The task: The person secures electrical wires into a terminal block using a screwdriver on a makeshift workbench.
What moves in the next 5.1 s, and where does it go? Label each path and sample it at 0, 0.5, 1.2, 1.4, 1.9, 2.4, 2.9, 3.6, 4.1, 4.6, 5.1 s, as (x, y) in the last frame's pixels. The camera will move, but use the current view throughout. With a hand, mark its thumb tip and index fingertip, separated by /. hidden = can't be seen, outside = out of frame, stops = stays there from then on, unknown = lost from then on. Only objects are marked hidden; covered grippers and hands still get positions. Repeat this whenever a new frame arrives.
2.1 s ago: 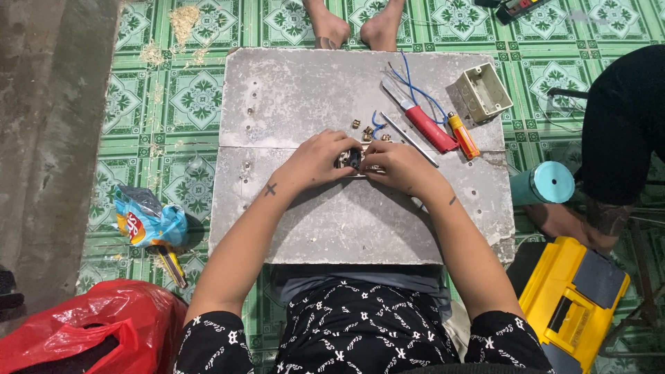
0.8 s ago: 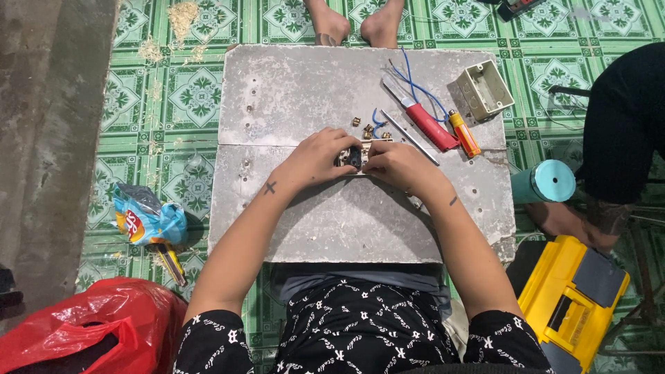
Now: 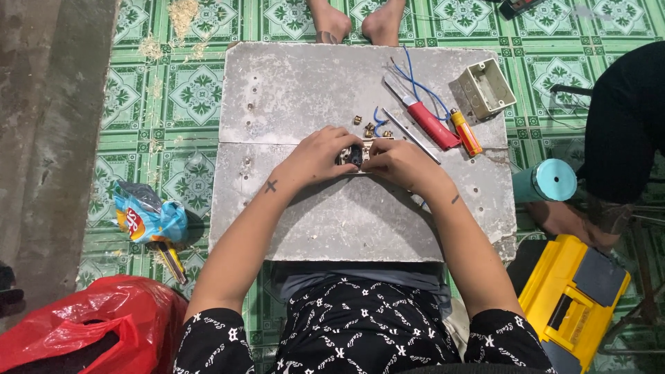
right hand: (373, 174)/(369, 170) (374, 173)/(368, 168) (373, 161)/(371, 155) (373, 162)/(367, 156) (385, 153)/(381, 148) (378, 164)/(376, 160) (366, 174)/(365, 169) stops

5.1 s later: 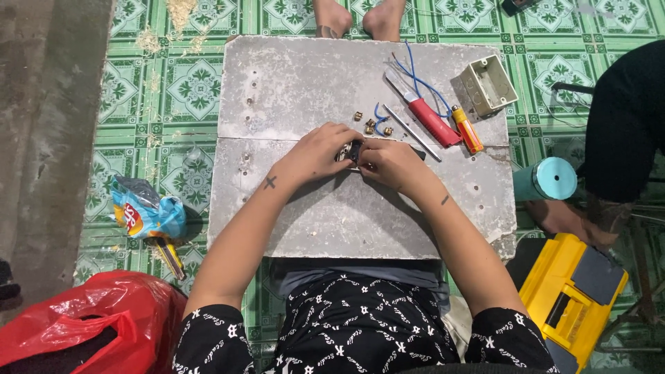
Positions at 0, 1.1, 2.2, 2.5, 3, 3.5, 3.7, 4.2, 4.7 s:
right hand: (365, 171)/(366, 165) (380, 159)/(382, 159) (373, 171)/(365, 169) (372, 168)/(368, 161) (369, 167)/(364, 159) (368, 169)/(365, 164) (369, 169)/(367, 163) (368, 168)/(367, 164) (372, 162)/(369, 157)

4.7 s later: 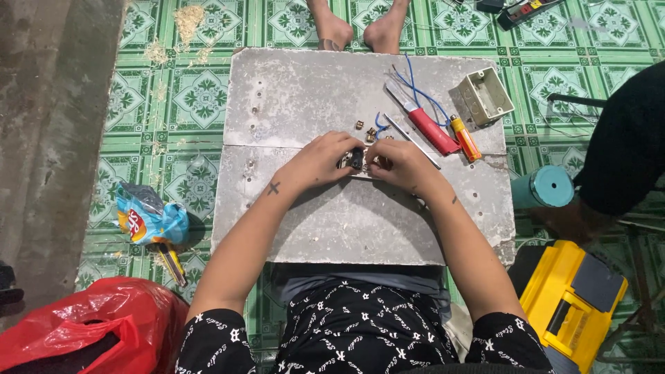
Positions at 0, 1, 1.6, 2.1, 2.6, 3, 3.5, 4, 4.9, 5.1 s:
left hand: (350, 172)/(360, 146) (354, 146)/(354, 143) (355, 148)/(353, 147) (356, 151)/(353, 150) (360, 160)/(357, 157) (362, 157)/(363, 153) (361, 154)/(360, 151) (362, 153)/(359, 151) (359, 148)/(359, 144) (359, 148)/(358, 145)
right hand: (373, 169)/(370, 164) (373, 164)/(360, 141) (375, 163)/(364, 144) (377, 160)/(366, 144) (374, 160)/(369, 155) (373, 151)/(369, 151) (372, 150)/(368, 150) (372, 150)/(370, 148) (372, 155)/(380, 153) (372, 153)/(376, 153)

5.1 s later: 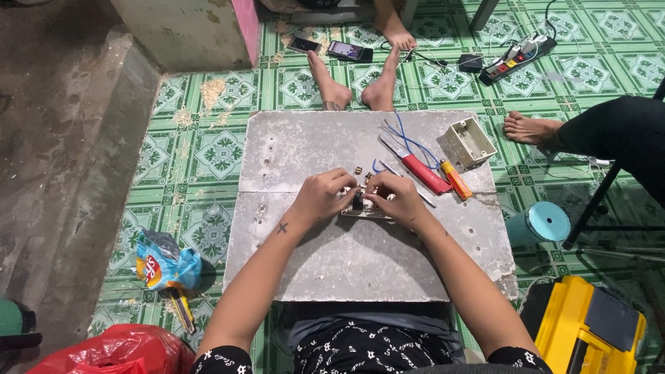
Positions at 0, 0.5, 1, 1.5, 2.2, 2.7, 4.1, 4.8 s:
left hand: (353, 190)/(353, 187) (352, 190)/(351, 188) (353, 192)/(351, 189) (354, 193)/(352, 191) (353, 199)/(351, 195) (353, 209)/(355, 190) stops
right hand: (366, 194)/(369, 194) (369, 186)/(365, 188) (372, 184)/(369, 185) (364, 191)/(361, 190) (365, 194)/(365, 195) (368, 214)/(367, 210) stops

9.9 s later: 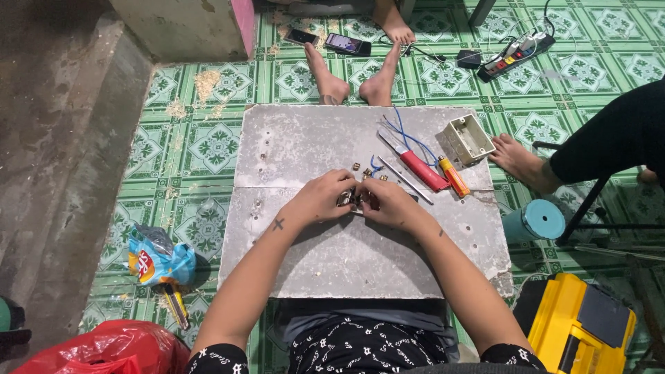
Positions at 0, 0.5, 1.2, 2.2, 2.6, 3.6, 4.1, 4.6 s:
left hand: (349, 209)/(353, 189) (353, 199)/(354, 194) (352, 199)/(351, 197) (352, 198)/(348, 197) (352, 196)/(349, 195) (350, 204)/(350, 193) stops
right hand: (364, 206)/(361, 195) (365, 200)/(362, 189) (361, 200)/(359, 194) (360, 199)/(359, 195) (361, 198)/(358, 196) (363, 206)/(361, 203) (364, 212)/(362, 208) (365, 215)/(364, 213)

